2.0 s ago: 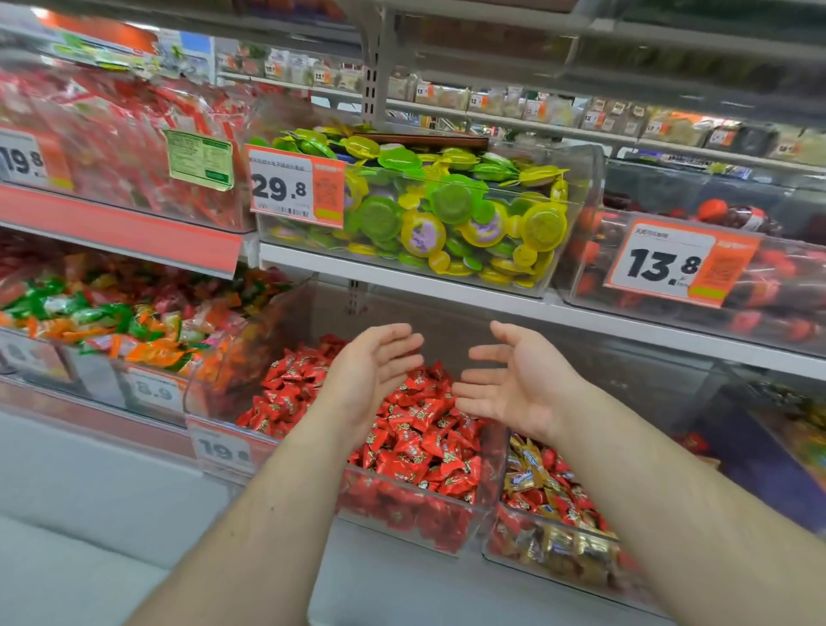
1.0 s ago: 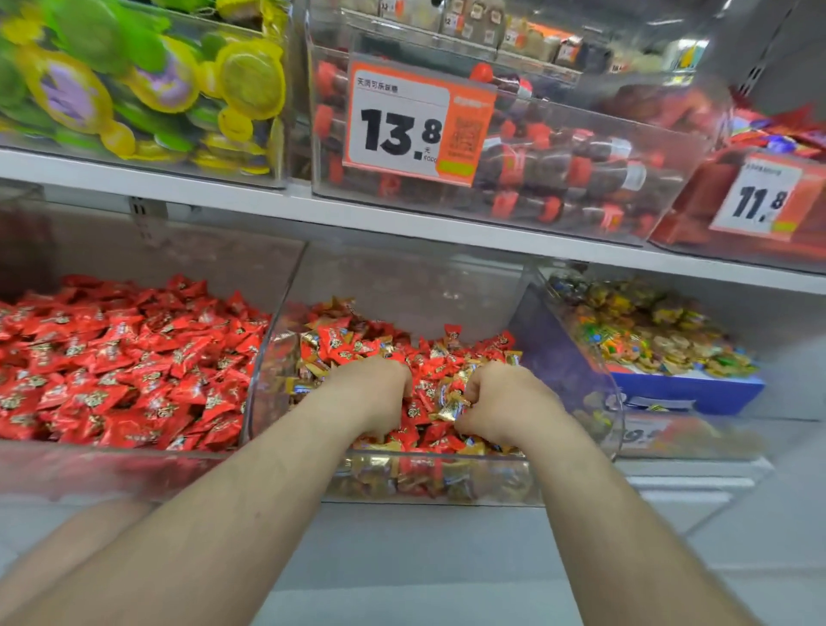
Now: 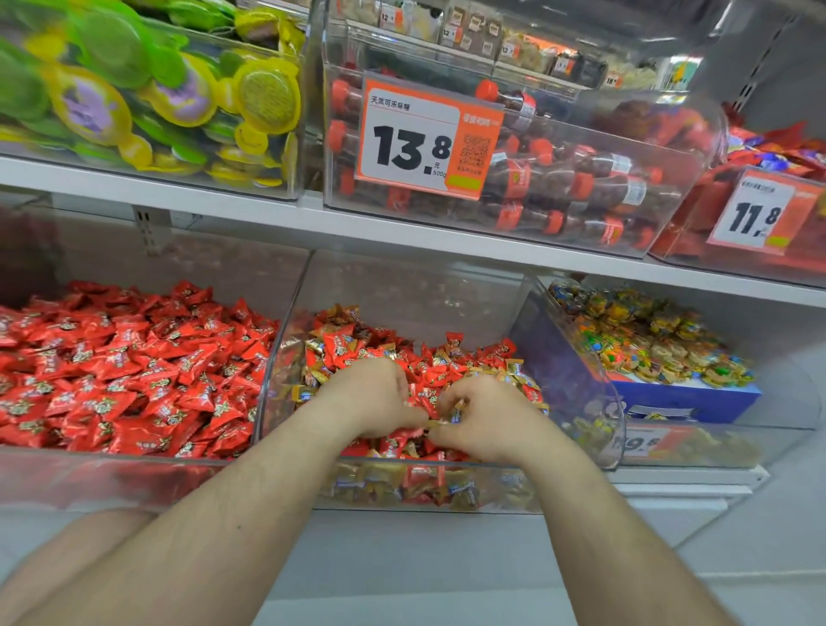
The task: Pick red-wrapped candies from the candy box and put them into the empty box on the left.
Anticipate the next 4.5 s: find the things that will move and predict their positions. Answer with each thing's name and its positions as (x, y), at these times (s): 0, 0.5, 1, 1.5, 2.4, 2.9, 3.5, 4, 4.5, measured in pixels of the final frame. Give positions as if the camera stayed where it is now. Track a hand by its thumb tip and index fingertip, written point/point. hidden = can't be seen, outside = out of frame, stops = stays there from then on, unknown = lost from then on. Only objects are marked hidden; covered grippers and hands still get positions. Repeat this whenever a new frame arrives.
bunch of red-wrapped candies: (389, 381) (383, 375) (381, 352) (380, 330) (79, 321) hidden hidden hidden hidden
bunch of red-wrapped candies: (489, 378) (480, 374) hidden hidden (212, 309) hidden hidden hidden hidden
left hand: (427, 413)/(397, 408) (408, 345)/(408, 347) (411, 450)/(395, 438) (379, 295)/(392, 316) (57, 287)/(83, 258) (190, 409)/(201, 351) (85, 355)/(91, 311) (272, 312)/(298, 293) (345, 299)/(369, 280)
right hand: (429, 434)/(442, 418) (471, 362)/(454, 361) (457, 395)/(475, 400) (429, 394)/(430, 397) (199, 275)/(183, 295) (149, 377)/(174, 338) (170, 385)/(201, 335) (362, 309)/(360, 328) (431, 325)/(432, 343)

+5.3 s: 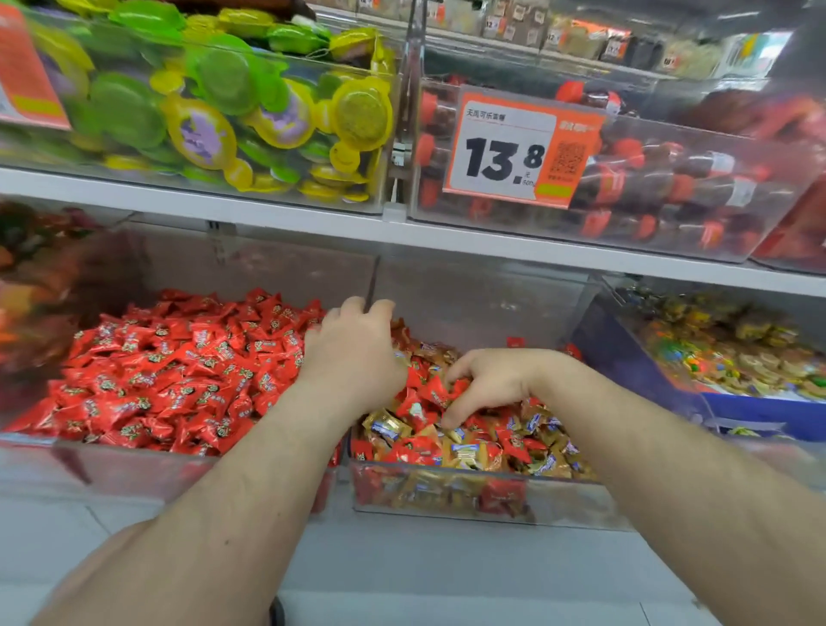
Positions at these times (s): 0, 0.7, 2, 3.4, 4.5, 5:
bunch of red-wrapped candies: hidden hidden (491, 359) (393, 304) hidden hidden
bunch of red-wrapped candies: hidden hidden (553, 361) (564, 384) hidden hidden
left hand: (394, 358)/(386, 299) (410, 408)/(443, 403) (496, 341)/(492, 372) (408, 270)/(427, 280) (266, 283)/(287, 278) (479, 350)/(482, 345)
right hand: (438, 424)/(436, 394) (569, 393)/(563, 384) (540, 368)/(536, 363) (543, 364)/(526, 337) (365, 281)/(343, 304) (562, 303)/(555, 328)

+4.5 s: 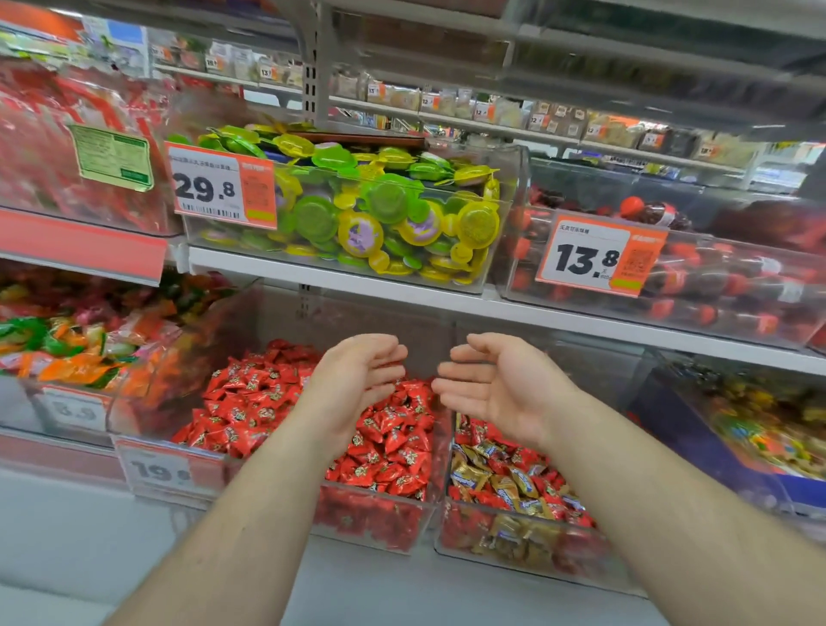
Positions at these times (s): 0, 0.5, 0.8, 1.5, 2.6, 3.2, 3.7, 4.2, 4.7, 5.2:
bunch of red-wrapped candies: hidden hidden hidden hidden (543, 422) (547, 420) (550, 418) (595, 470) (537, 410) (552, 423)
bunch of red-wrapped candies: hidden hidden hidden hidden hidden (679, 452) (687, 464) (694, 476) (628, 447) (636, 456)
left hand: (390, 343)/(402, 339) (555, 411)/(558, 406) (530, 399)/(531, 392) (533, 413)/(533, 404) (549, 410)/(562, 399) (573, 480)/(555, 464) (561, 393)/(573, 399) (602, 490)/(585, 474) (557, 418)/(554, 417) (552, 404)/(556, 403)
right hand: (464, 345)/(444, 362) (628, 374)/(620, 397) (597, 377)/(609, 397) (522, 412)/(539, 478) (589, 499)/(572, 451) (684, 442)/(659, 426) (618, 483)/(642, 485) (683, 458)/(647, 453) (596, 450)/(611, 450) (632, 446)/(639, 448)

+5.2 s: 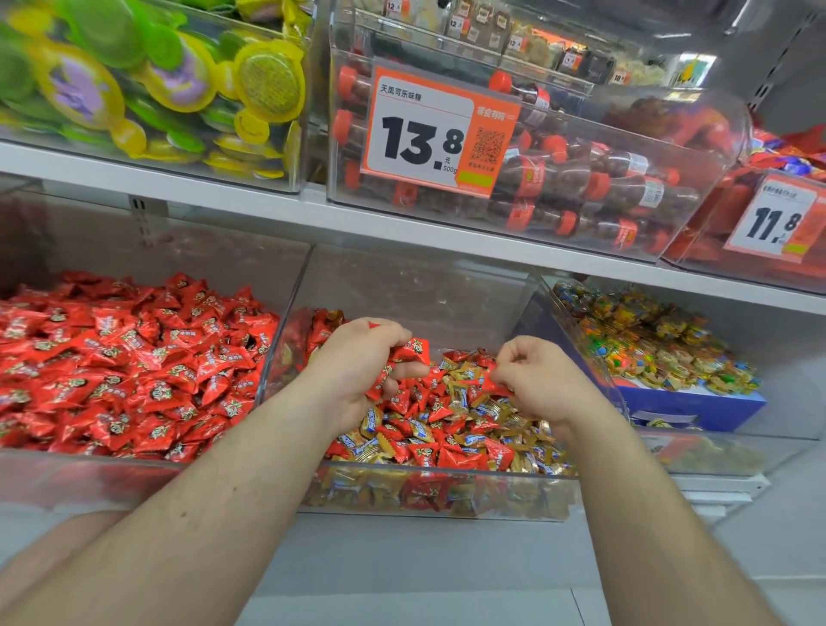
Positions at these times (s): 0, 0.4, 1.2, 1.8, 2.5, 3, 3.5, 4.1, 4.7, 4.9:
bunch of red-wrapped candies: (404, 355) (416, 349) (115, 318) hidden hidden hidden hidden hidden hidden hidden
bunch of red-wrapped candies: (494, 383) (428, 359) (237, 290) hidden hidden hidden hidden hidden hidden hidden
bunch of red-wrapped candies: hidden hidden hidden hidden hidden hidden (538, 422) (506, 395) (492, 383) (488, 379)
left hand: (404, 334)/(410, 332) (416, 328)/(420, 327) (120, 284)/(131, 288) (127, 262)/(166, 264) (424, 434)/(429, 416) (393, 421)/(422, 404) (386, 382)/(416, 399) (397, 428)/(404, 422) (389, 347)/(378, 360) (377, 326)/(369, 338)
right hand: (492, 373)/(497, 375) (476, 420)/(489, 428) (221, 263)/(197, 281) (247, 253)/(219, 288) (456, 380)/(495, 410) (452, 457)/(460, 437) (526, 407)/(495, 401) (505, 391)/(511, 398) (453, 364)/(481, 381) (415, 402)/(444, 390)

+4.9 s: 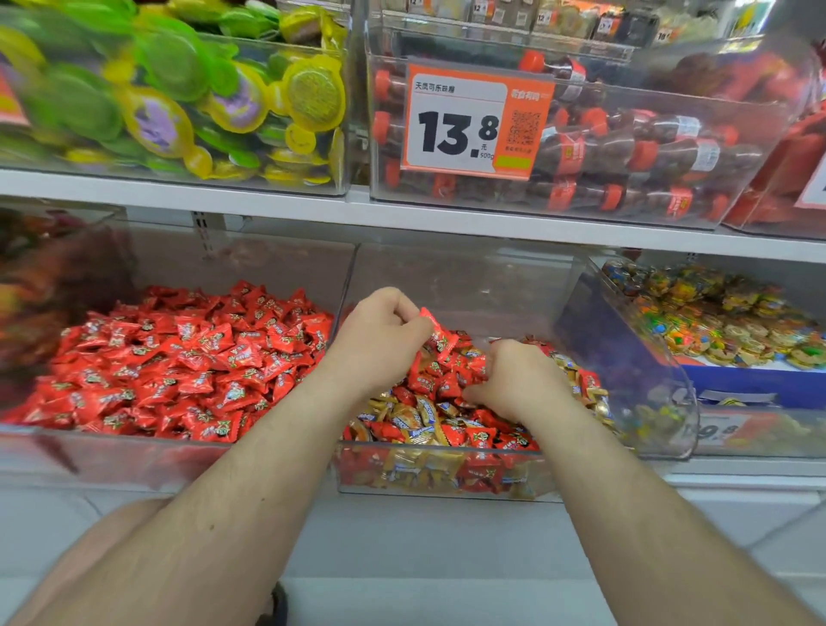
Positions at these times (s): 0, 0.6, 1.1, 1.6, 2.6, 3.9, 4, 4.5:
bunch of red-wrapped candies: (436, 336) (427, 329) (458, 346) (401, 332) (242, 295) hidden hidden hidden
bunch of red-wrapped candies: (538, 361) (524, 350) (571, 367) (577, 384) (429, 347) hidden hidden hidden
left hand: (424, 316)/(418, 327) (408, 318)/(428, 301) (439, 341)/(459, 328) (472, 343)/(475, 367) (247, 259)/(261, 289) (141, 374)/(136, 327) (182, 379)/(186, 327) (230, 340)/(238, 286)
right hand: (465, 388)/(493, 376) (505, 327)/(493, 316) (540, 333)/(536, 336) (541, 347)/(536, 344) (428, 270)/(375, 308) (204, 370)/(239, 322) (202, 398)/(222, 339) (231, 364)/(214, 335)

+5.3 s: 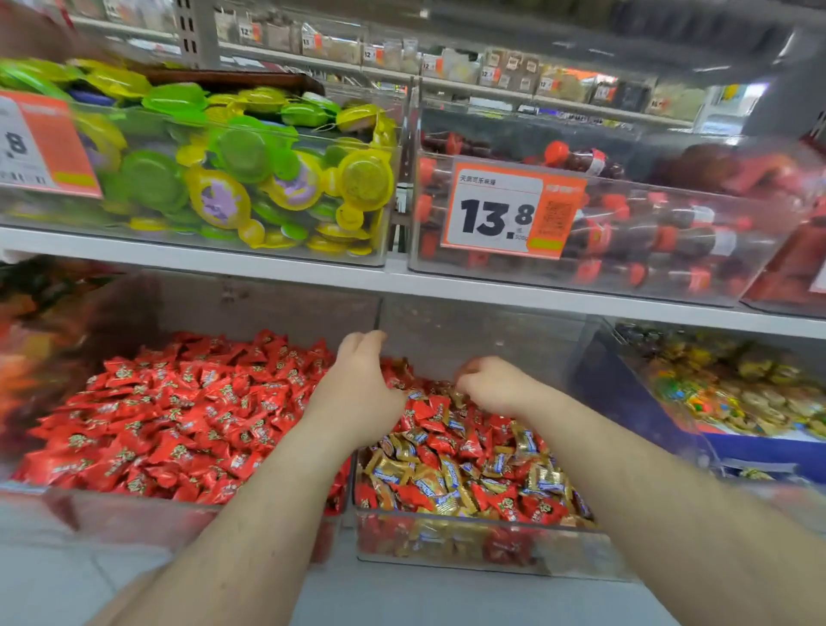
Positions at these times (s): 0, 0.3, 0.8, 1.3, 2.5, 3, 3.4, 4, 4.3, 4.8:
bunch of red-wrapped candies: hidden hidden hidden hidden hidden hidden (458, 397) (481, 383) (493, 376) (252, 379)
bunch of red-wrapped candies: hidden hidden hidden hidden (587, 442) (636, 429) (642, 434) (651, 440) (604, 425) (420, 373)
left hand: (393, 384)/(384, 325) (376, 402)/(380, 329) (392, 400)/(402, 355) (463, 396)/(479, 384) (478, 436)/(489, 446) (506, 483)/(479, 473) (473, 366)/(479, 385) (521, 478)/(483, 458) (507, 365)/(509, 381) (261, 357)/(270, 355)
right hand: (463, 387)/(457, 398) (396, 372)/(396, 384) (422, 466)/(442, 464) (539, 468)/(524, 440) (568, 444)/(559, 441) (637, 389)/(615, 401) (551, 465)/(583, 464) (625, 408)/(612, 418) (612, 375)/(561, 385) (423, 313)/(387, 353)

